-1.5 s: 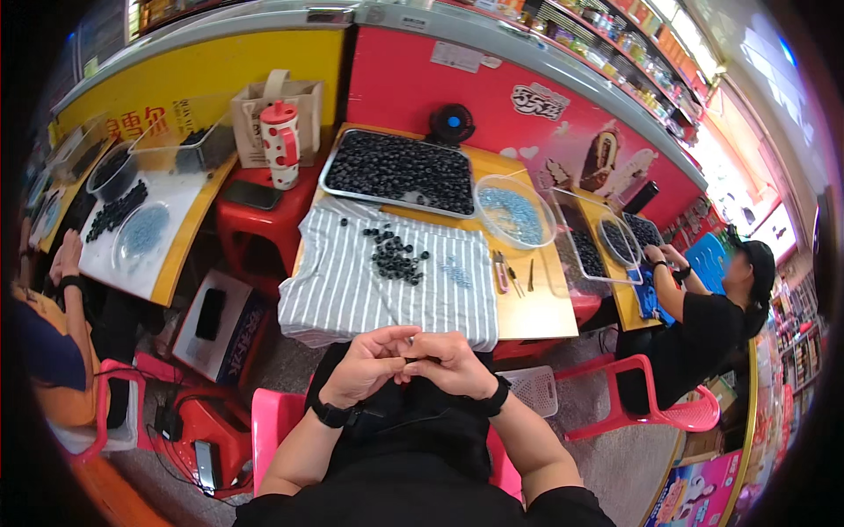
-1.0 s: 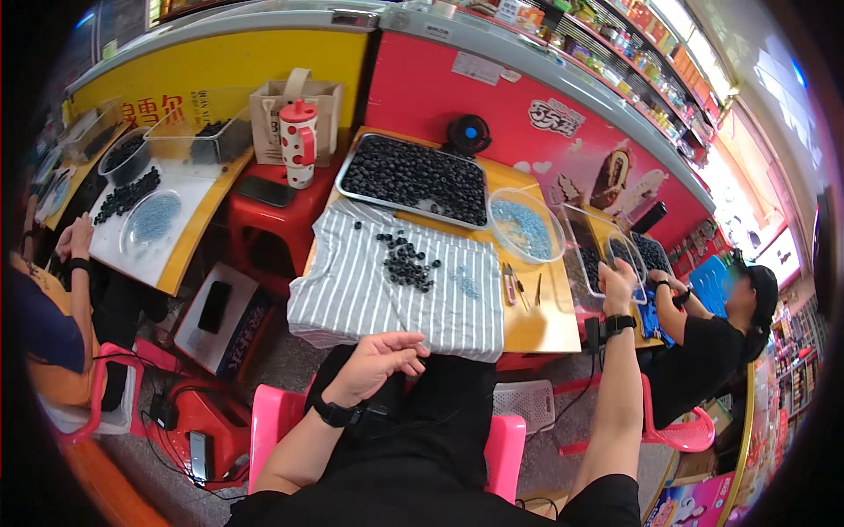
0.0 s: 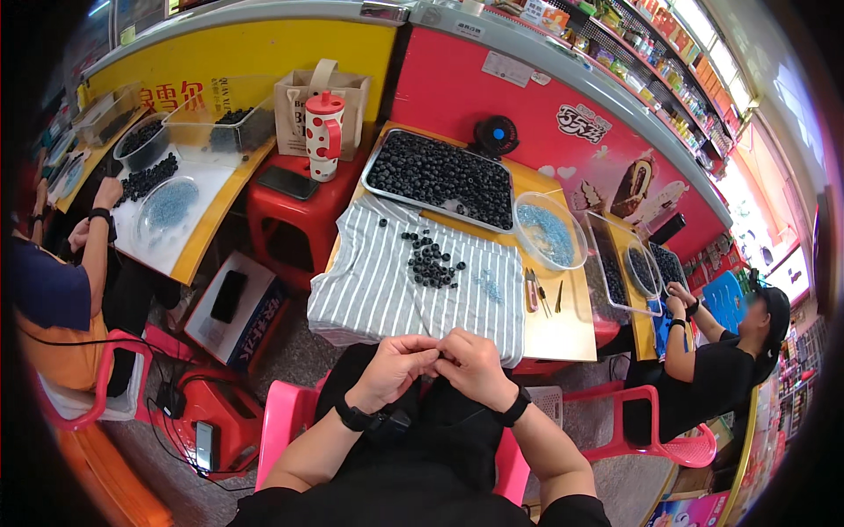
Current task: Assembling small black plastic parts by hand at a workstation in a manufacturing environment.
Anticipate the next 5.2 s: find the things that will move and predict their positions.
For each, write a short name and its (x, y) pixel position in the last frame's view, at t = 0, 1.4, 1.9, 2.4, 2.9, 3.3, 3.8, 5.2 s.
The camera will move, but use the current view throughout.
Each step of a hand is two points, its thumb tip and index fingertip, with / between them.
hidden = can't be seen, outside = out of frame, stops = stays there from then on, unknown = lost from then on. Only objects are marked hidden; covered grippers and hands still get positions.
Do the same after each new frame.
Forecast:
small round black plastic part: hidden (428, 342) (427, 340) (429, 342) (430, 343) (429, 343) (427, 340) (472, 314)
left hand: (431, 351)/(441, 344) (420, 341)/(430, 336) (419, 339)/(429, 334) (421, 340)/(430, 335) (421, 341)/(431, 337) (421, 341)/(432, 336) (421, 336)/(433, 331) (475, 306)/(478, 310)
right hand: (435, 356)/(443, 347) (464, 321)/(472, 316) (500, 306)/(505, 301) (499, 319)/(500, 313) (511, 318)/(511, 314) (505, 319)/(505, 315) (496, 309)/(497, 308) (480, 312)/(476, 314)

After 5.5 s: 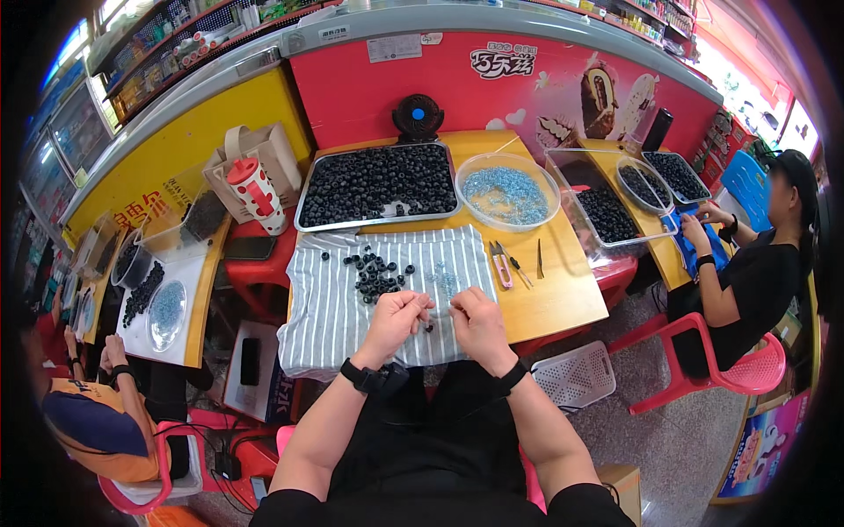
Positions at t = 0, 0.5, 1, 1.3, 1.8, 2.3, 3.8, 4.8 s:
small round black plastic part: (436, 313) (437, 312) (419, 321) (408, 327) (389, 337) (382, 368) hidden (401, 370)
tiny black plastic cap: (429, 328) (429, 328) (429, 328) (429, 328) (429, 328) (429, 328) (429, 328) (400, 375)
left hand: (424, 296)/(433, 306) (434, 304)/(439, 316) (433, 306)/(435, 312) (426, 294)/(427, 304) (387, 334)/(399, 317) (364, 357)/(386, 360) (400, 379)/(407, 376) (394, 369)/(405, 359)
right hand: (453, 309)/(455, 306) (446, 310)/(444, 305) (447, 312)/(443, 309) (448, 317)/(448, 317) (447, 324)/(447, 320) (414, 367)/(415, 362) (402, 388)/(412, 383) (414, 379)/(407, 374)

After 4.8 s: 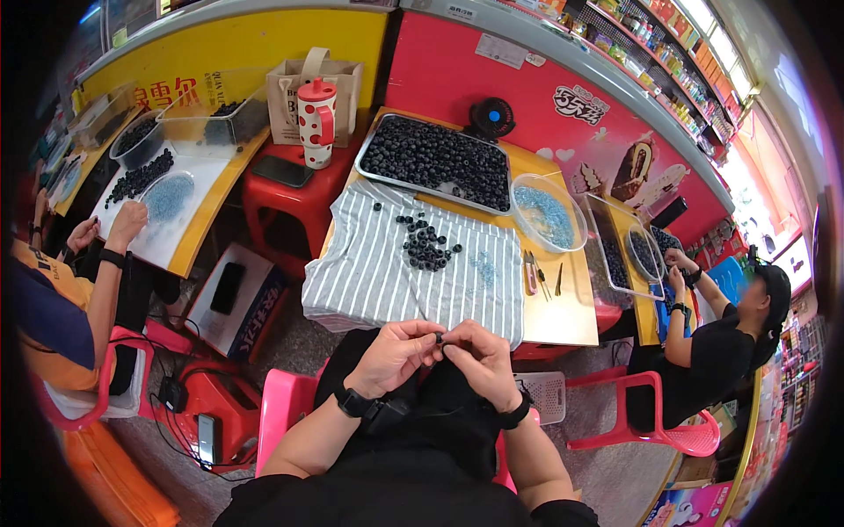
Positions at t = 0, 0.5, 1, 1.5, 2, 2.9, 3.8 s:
small round black plastic part: (438, 339) (441, 344) (441, 348) (440, 353) (440, 355) hidden hidden
left hand: (430, 336)/(442, 330) (431, 342)/(444, 334) (432, 346)/(443, 330) (431, 348)/(444, 325) (434, 353)/(446, 334) (422, 330)/(436, 323) (420, 330)/(428, 322)
right hand: (449, 350)/(446, 343) (448, 351)/(450, 349) (444, 358)/(445, 341) (439, 365)/(435, 343) (436, 364)/(435, 348) (492, 287)/(492, 275) (429, 341)/(428, 329)

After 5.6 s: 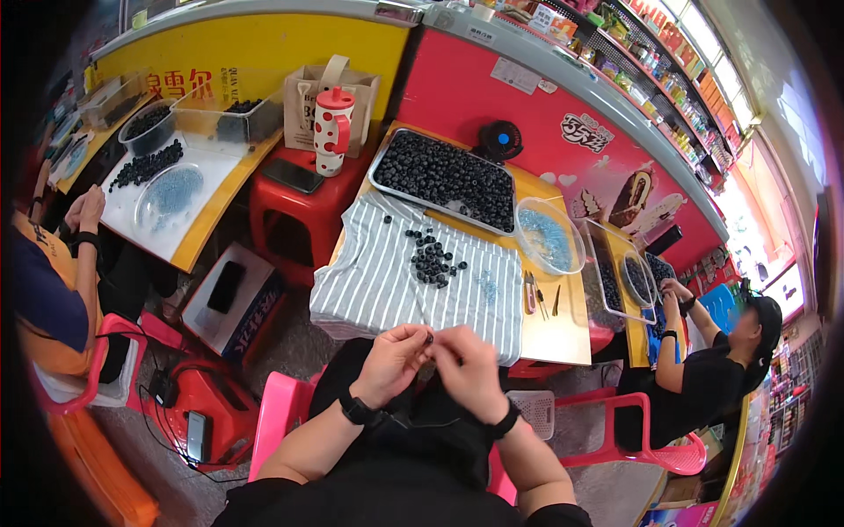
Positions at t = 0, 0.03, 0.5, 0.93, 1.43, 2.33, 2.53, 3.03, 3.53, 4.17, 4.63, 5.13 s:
small round black plastic part: (429, 339) (431, 339) (426, 333) (426, 333) (428, 338) (446, 357) (449, 362) (456, 374) hidden hidden hidden hidden
tiny black plastic cap: hidden hidden hidden (460, 316) (456, 328) (449, 356) (451, 361) (457, 374) hidden hidden hidden hidden
left hand: (423, 334)/(431, 332) (421, 333)/(430, 331) (414, 326)/(427, 324) (415, 327)/(426, 323) (417, 330)/(428, 330) (440, 352)/(447, 346) (441, 357)/(450, 346) (450, 367)/(460, 345) (433, 350)/(449, 343) (421, 332)/(433, 333) (419, 329)/(431, 328) (422, 335)/(435, 334)
right hand: (444, 344)/(442, 335) (447, 336)/(447, 332) (448, 288)/(451, 281) (463, 324)/(464, 313) (459, 317)/(461, 311) (445, 367)/(457, 363) (443, 374)/(453, 361) (447, 384)/(450, 372) (518, 352)/(523, 344) (473, 295)/(472, 286) (461, 283)/(461, 280) (468, 288)/(468, 283)

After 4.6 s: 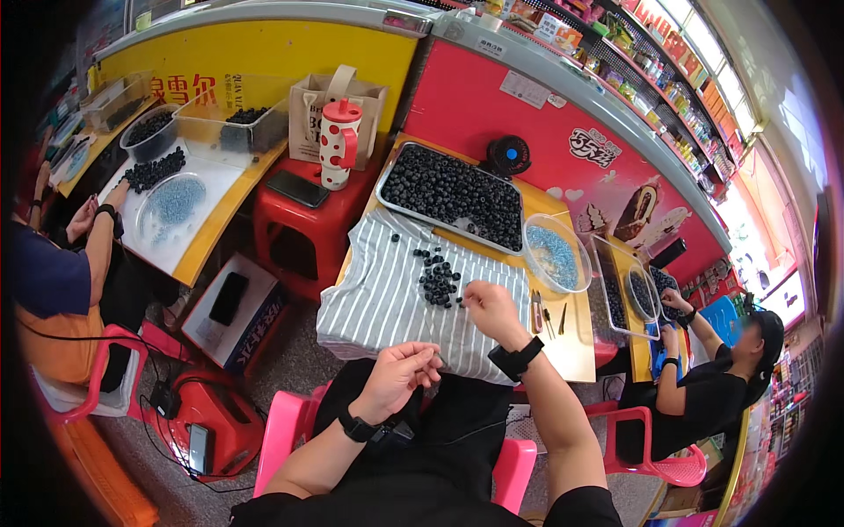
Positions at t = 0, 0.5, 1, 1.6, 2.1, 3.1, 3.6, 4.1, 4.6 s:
small black-handled pick tool: (547, 316) (547, 316) (547, 316) (547, 316) (547, 316) (530, 348) (518, 368) (469, 385) (452, 372)
small round black plastic part: hidden (459, 304) (456, 326) (452, 356) (444, 340) (442, 331) (436, 330) (442, 338) (443, 338)
left hand: (426, 351)/(438, 349) (430, 356)/(442, 355) (432, 362)/(443, 357) (449, 359)/(453, 354) (435, 340)/(442, 338) (440, 336)/(444, 328) (434, 336)/(438, 327) (441, 344)/(445, 333) (440, 340)/(440, 334)
right hand: (468, 303)/(467, 300) (474, 309)/(475, 303) (448, 368)/(445, 364) (459, 362)/(461, 361) (443, 345)/(451, 350) (536, 309)/(543, 310) (514, 365)/(510, 348) (462, 383)/(454, 366) (442, 373)/(435, 357)

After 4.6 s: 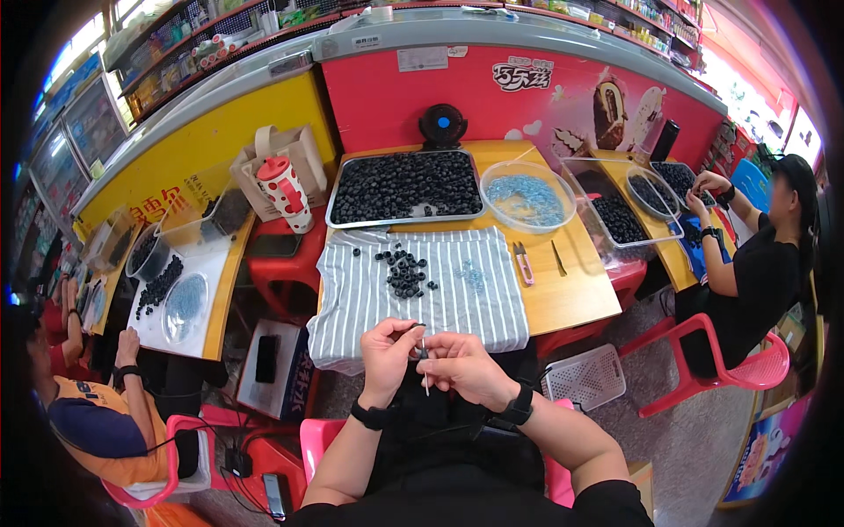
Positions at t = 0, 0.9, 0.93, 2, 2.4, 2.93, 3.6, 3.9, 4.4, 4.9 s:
small black-handled pick tool: (423, 358) (484, 330) (495, 320) hidden hidden (508, 279) stops
small round black plastic part: (421, 327) hidden hidden (422, 352) (423, 351) (431, 356) hidden hidden hidden (422, 352)
left hand: (419, 330)/(417, 325) (423, 324)/(428, 318) (422, 325)/(427, 319) (412, 351)/(423, 344) (413, 351)/(423, 346) (421, 355)/(431, 350) (423, 360)/(430, 354) (424, 366)/(430, 360) (419, 364)/(425, 360) (409, 350)/(421, 346)
right hand: (422, 362)/(414, 348) (488, 343)/(480, 331) (498, 333)/(491, 320) (485, 276)/(494, 272) (480, 287)/(487, 285) (460, 321)/(460, 319) (433, 365)/(436, 366) (433, 371)/(440, 369) (425, 368)/(442, 364) (435, 322)/(432, 314)

